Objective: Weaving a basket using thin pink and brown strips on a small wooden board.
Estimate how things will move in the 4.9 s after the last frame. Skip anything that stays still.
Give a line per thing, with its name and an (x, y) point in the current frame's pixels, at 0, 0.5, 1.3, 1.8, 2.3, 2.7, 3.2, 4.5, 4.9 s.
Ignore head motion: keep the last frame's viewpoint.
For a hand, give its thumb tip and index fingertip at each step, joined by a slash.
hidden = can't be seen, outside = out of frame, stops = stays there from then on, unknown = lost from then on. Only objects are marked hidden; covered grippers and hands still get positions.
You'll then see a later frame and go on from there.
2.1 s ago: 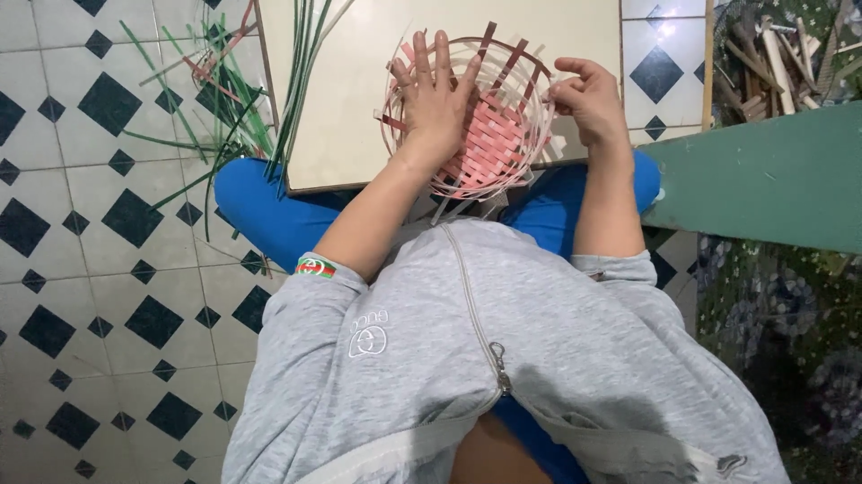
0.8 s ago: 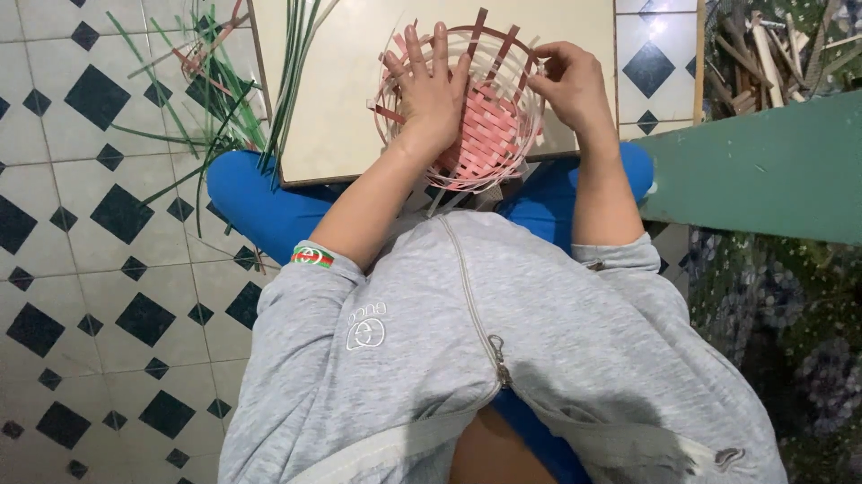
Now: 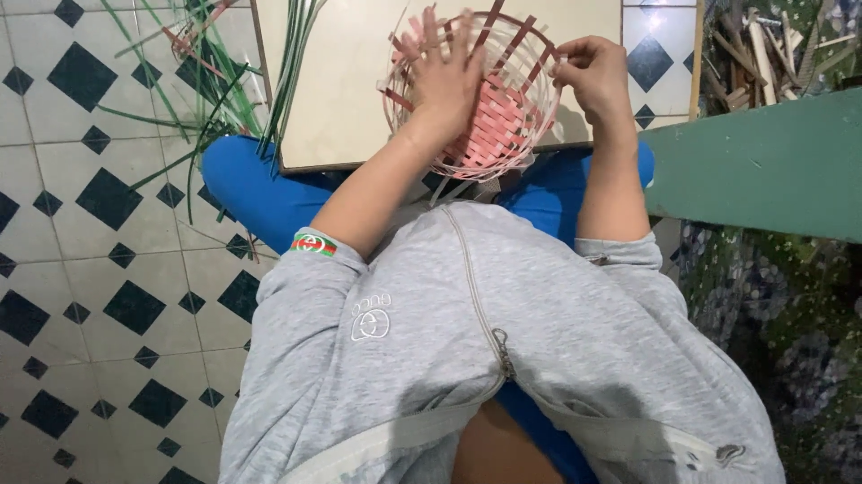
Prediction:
pink and brown woven basket: (474, 102) (473, 91) (475, 98) (478, 96) (463, 68) (438, 73) (448, 74) (454, 83) (454, 79)
left hand: (431, 99)/(486, 41) (525, 70)/(548, 62) (416, 27)/(400, 11) (381, 42)/(371, 22) (364, 52)/(380, 40) (336, 66)/(334, 47) (348, 70)/(345, 56) (382, 108)/(368, 95) (386, 112)/(376, 84)
right hand: (554, 63)/(558, 54) (552, 64)/(559, 51) (551, 50)/(549, 41) (585, 66)/(597, 45) (530, 93)/(532, 59) (530, 86)/(539, 63) (370, 89)/(352, 66) (437, 161)/(444, 162) (443, 158)/(448, 160)

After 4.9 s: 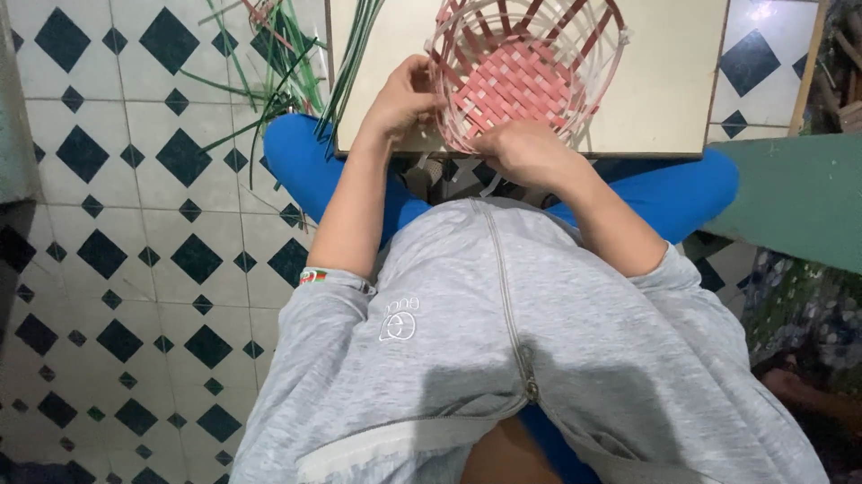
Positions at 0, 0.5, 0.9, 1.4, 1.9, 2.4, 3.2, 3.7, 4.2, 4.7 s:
left hand: (443, 101)/(437, 70) (433, 87)/(436, 76) (439, 65)/(437, 56) (439, 61)/(440, 48) (438, 68)/(433, 59) (453, 41)/(450, 28) (400, 25)/(395, 12) unknown
right hand: (495, 156)/(501, 159) (439, 149)/(427, 114) (466, 163)/(458, 154) (501, 170)/(466, 166) (534, 108)/(526, 65) (525, 117)/(525, 89) (519, 127)/(529, 94) (530, 119)/(520, 84) (525, 117)/(525, 95) (526, 114)/(525, 102)

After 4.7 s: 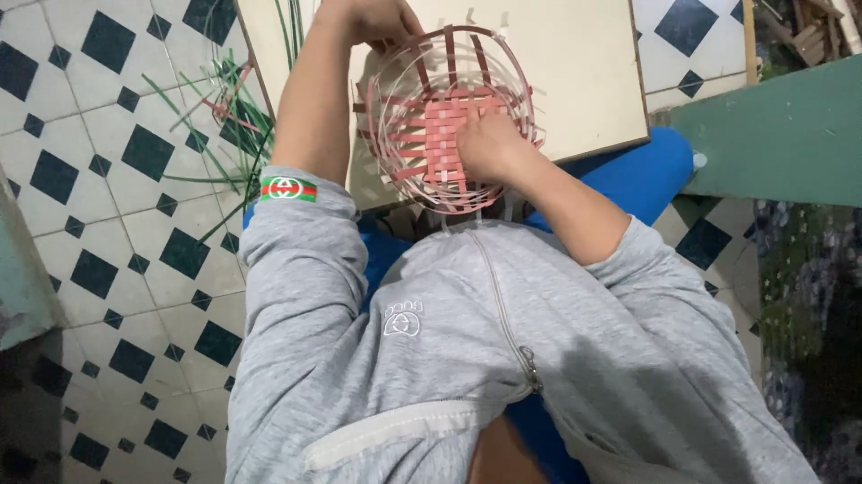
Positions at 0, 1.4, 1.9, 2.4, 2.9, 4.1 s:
left hand: (406, 47)/(424, 55) (373, 78)/(385, 63) (401, 70)/(405, 70) (315, 121)/(302, 109) (351, 153)/(346, 128) (377, 146)/(366, 141)
right hand: (471, 147)/(469, 134) (471, 143)/(461, 117) (471, 142)/(462, 116) (474, 143)/(475, 138) (472, 149)/(471, 134) (476, 145)/(468, 124)

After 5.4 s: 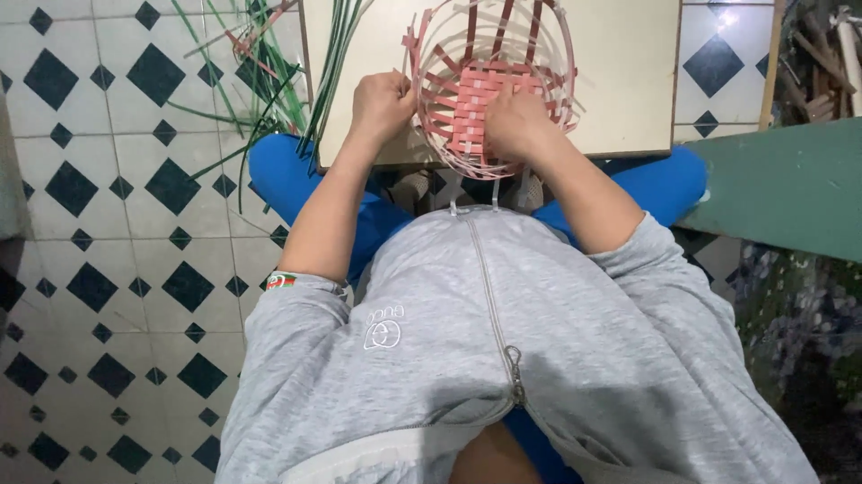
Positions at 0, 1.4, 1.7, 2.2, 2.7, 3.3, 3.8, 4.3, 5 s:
pink and brown woven basket: (492, 89) (490, 88) (492, 89) (491, 91) (496, 93) (495, 96) (493, 96) (501, 94) (506, 99)
thin pale tying strip: (403, 73) (392, 83) (396, 82) (394, 77) (387, 74) (384, 69) (384, 67) (379, 83) (386, 80)
left hand: (420, 77)/(397, 106) (415, 78)/(412, 82) (421, 80)/(413, 83) (421, 77)/(415, 79) (412, 78)/(411, 75) (416, 72)/(409, 82) (417, 70)/(409, 82) (414, 83)/(424, 79) (425, 86)/(425, 80)
right hand: (499, 129)/(496, 106) (486, 133)/(494, 102) (492, 124)/(498, 111) (474, 121)/(467, 112) (427, 95)/(421, 88) (407, 94)/(421, 102) (425, 106)/(433, 101) (421, 107)/(427, 84) (431, 128)/(438, 90)

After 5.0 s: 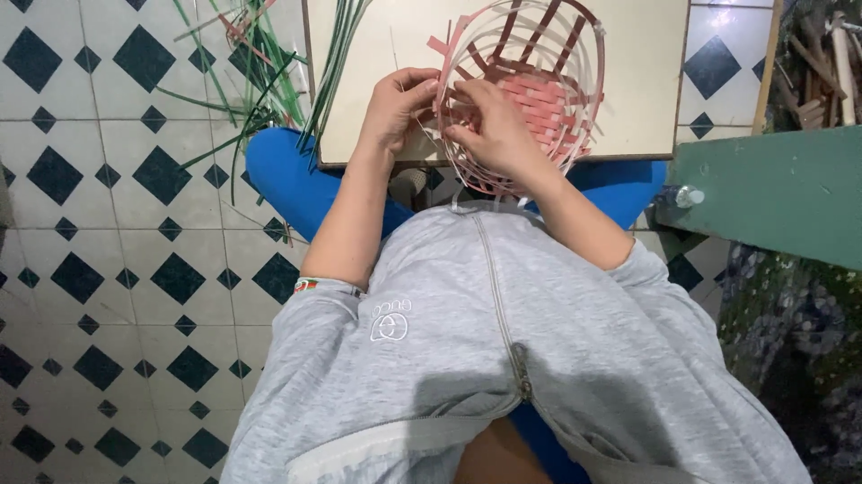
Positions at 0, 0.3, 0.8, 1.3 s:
thin pale tying strip: (399, 75) (400, 70) (420, 70) (417, 67)
right hand: (445, 128)/(453, 89) (473, 136)/(479, 91) (490, 150)/(482, 103) (475, 139)/(457, 72)

